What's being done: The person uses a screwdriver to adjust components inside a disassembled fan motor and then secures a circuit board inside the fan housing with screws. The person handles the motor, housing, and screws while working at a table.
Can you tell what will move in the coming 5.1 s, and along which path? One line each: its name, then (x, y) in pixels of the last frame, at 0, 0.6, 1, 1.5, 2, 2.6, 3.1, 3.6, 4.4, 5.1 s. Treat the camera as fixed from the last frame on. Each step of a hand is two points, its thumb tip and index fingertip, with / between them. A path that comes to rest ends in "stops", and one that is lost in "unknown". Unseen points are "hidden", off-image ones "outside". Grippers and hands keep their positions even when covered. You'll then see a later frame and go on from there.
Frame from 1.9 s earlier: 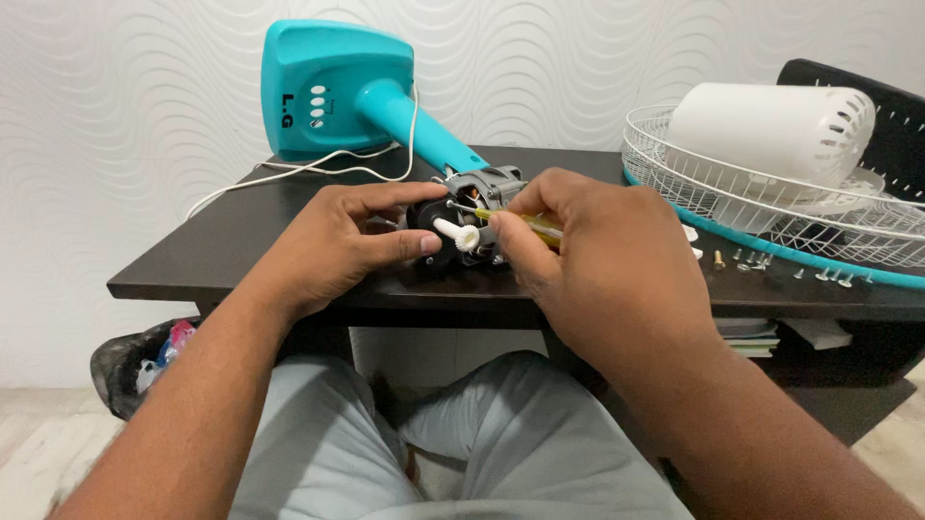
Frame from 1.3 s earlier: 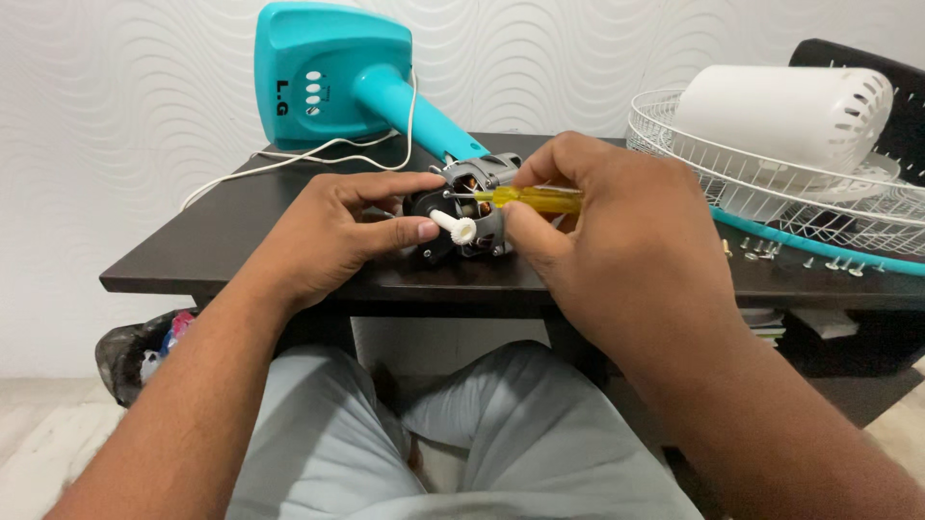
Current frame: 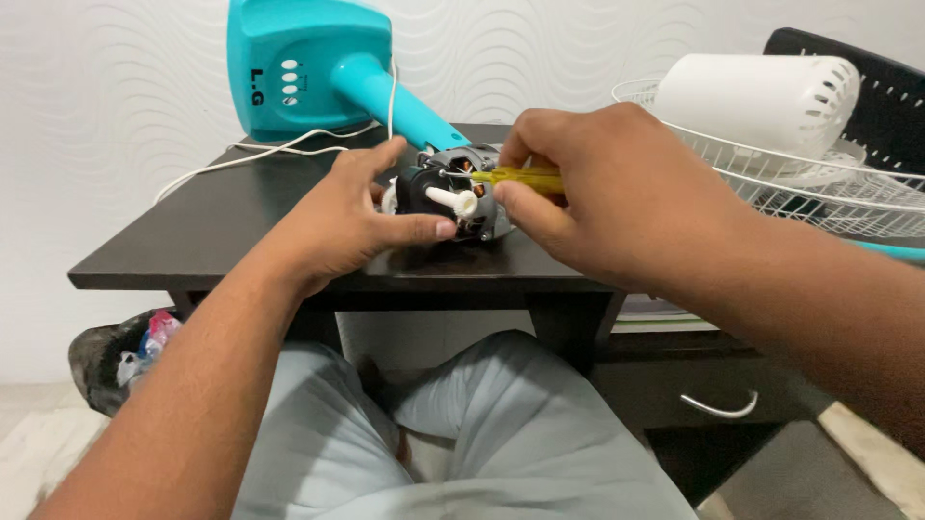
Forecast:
yellow screwdriver: (517, 178) (481, 188) (486, 185) (480, 189) (480, 184) (506, 169) (532, 259) (538, 254) (537, 250) (545, 251)
grey fan motor with black gearbox: (457, 194) (466, 185) (468, 181) (466, 179) (465, 181) (471, 170) (480, 180) stops
left hand: (451, 232)/(431, 185) (467, 220)/(436, 174) (463, 214)/(435, 175) (462, 218)/(434, 181) (463, 216)/(437, 184) (468, 200)/(436, 155) (440, 191)/(441, 176) (441, 201)/(436, 173) stops
right hand: (511, 195)/(522, 161) (496, 206)/(496, 192) (506, 209)/(512, 189) (499, 195)/(498, 203) (510, 201)/(518, 200) (527, 177)/(522, 188) (515, 271)/(515, 247) (515, 258)/(510, 233) (513, 251)/(530, 247) (515, 240)/(527, 242)

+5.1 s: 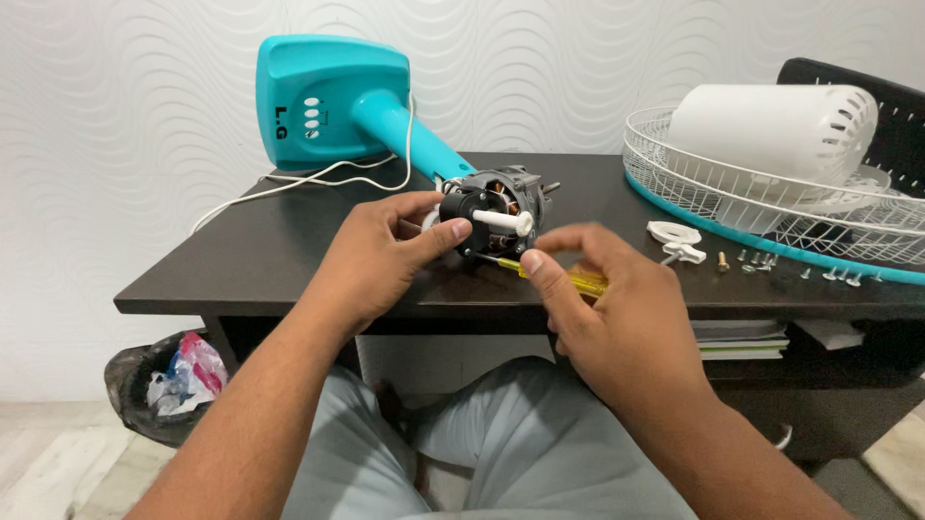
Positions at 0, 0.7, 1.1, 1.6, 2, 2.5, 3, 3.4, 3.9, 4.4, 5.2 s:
yellow screwdriver: (561, 279) (555, 265) (561, 265) (548, 270) (524, 272) (525, 272) (521, 271) (506, 266) (586, 278) (601, 244) hidden
left hand: (463, 229)/(450, 200) (463, 237)/(446, 200) (466, 240)/(447, 207) (461, 235)/(450, 204) (458, 236)/(446, 206) (458, 236)/(457, 199) (456, 232)/(457, 202) (457, 236)/(456, 206) (458, 233)/(448, 204) (462, 234)/(453, 202) (493, 266)/(455, 265)
right hand: (532, 268)/(544, 269) (541, 278)/(551, 254) (553, 268)/(571, 284) (537, 282)/(542, 258) (530, 265)/(527, 289) (519, 286)/(527, 275) (523, 292)/(532, 268) (518, 267)/(506, 297) (577, 276)/(568, 263) (597, 250)/(609, 219) (524, 242)/(546, 244)

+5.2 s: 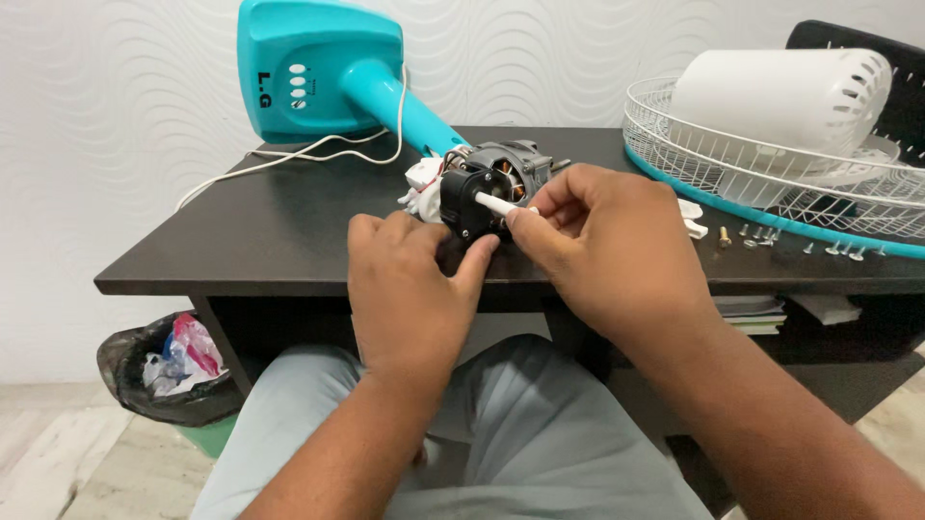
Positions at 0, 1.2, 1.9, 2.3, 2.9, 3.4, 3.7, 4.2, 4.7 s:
left hand: (489, 245)/(448, 245) (479, 235)/(457, 254) (477, 239)/(454, 258) stops
right hand: (521, 220)/(544, 222) (508, 218)/(540, 186) (511, 225)/(531, 233) (532, 224)/(546, 269) (525, 233)/(534, 254) (516, 237)/(532, 242) (512, 254)/(515, 222) (498, 232)/(535, 204) (496, 232)/(531, 207)

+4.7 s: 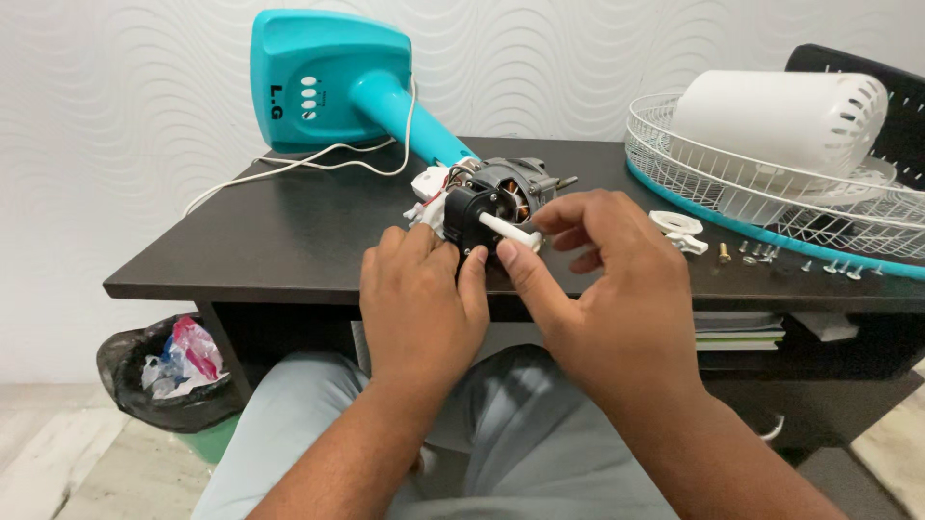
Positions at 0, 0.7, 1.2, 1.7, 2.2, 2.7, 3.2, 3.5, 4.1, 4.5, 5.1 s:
white plastic oscillation knob: (510, 230) (505, 231) (511, 234) (506, 236) (505, 236) (501, 233) (500, 227) (501, 228) (502, 227) (510, 230) (493, 223)
left hand: (482, 255)/(459, 275) (481, 255)/(460, 275) (483, 256)/(459, 274) (481, 261)/(460, 277) (478, 259)/(459, 281) (479, 259)/(458, 280) (480, 256)/(459, 278) (480, 256)/(459, 279) (480, 255)/(459, 277) (480, 255)/(459, 274) (475, 227)/(450, 178)
right hand: (505, 244)/(540, 221) (519, 253)/(535, 259) (517, 260)/(536, 250) (508, 261)/(524, 253) (512, 268)/(528, 241) (521, 231)/(523, 271) (526, 242)/(525, 265) (531, 238)/(544, 233) (536, 230)/(537, 235) (554, 231)/(531, 276) (515, 242)/(506, 230)

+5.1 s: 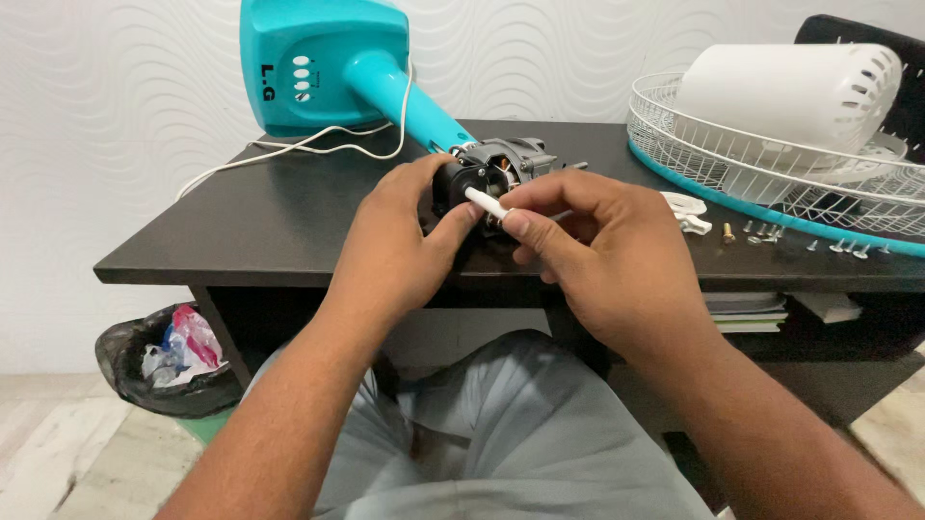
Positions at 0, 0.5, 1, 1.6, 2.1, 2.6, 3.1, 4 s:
white plastic oscillation knob: (488, 204) (488, 213) (487, 213) (482, 215) (497, 209) (499, 212) (496, 209) (504, 217)
left hand: (471, 210)/(445, 160) (466, 221)/(447, 177) (474, 229)/(414, 157) (474, 221)/(416, 149) (471, 218)/(427, 201) (471, 223)/(441, 211) (471, 222)/(438, 207) (480, 219)/(459, 168)
right hand: (512, 224)/(503, 211) (513, 214)/(496, 211) (507, 219)/(504, 225) (493, 236)/(501, 235) (497, 235)/(517, 217) (529, 196)/(505, 246) (493, 231)/(515, 229) (505, 249)/(528, 246)

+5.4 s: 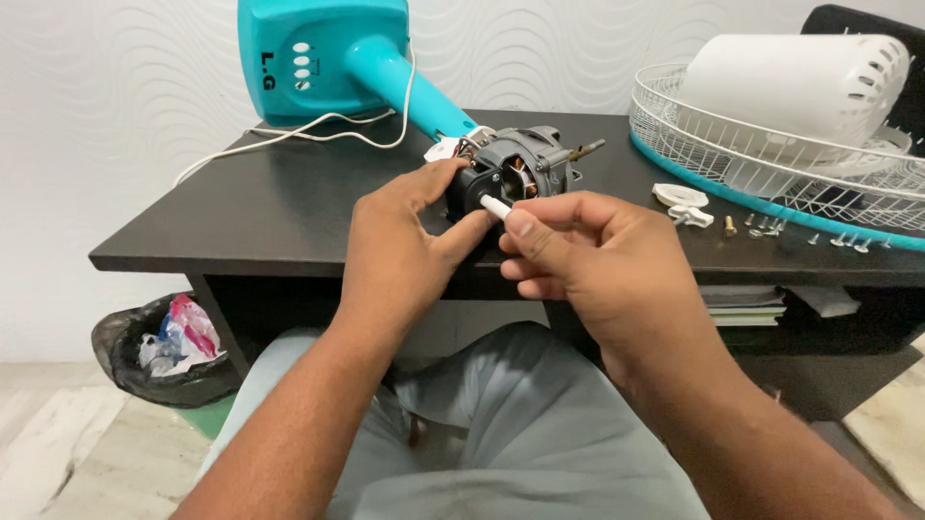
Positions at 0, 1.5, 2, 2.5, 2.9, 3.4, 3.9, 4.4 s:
left hand: (484, 217)/(462, 171) (484, 220)/(458, 163) (482, 217)/(455, 164) (475, 214)/(451, 165) (477, 213)/(447, 164) (474, 218)/(447, 163) (470, 211)/(441, 167) (470, 213)/(449, 167)
right hand: (521, 220)/(512, 221) (534, 209)/(507, 257) (512, 243)/(504, 219) (524, 208)/(503, 220) (499, 239)/(507, 222) (495, 225)/(504, 236) (485, 232)/(496, 212) (491, 227)/(495, 240)

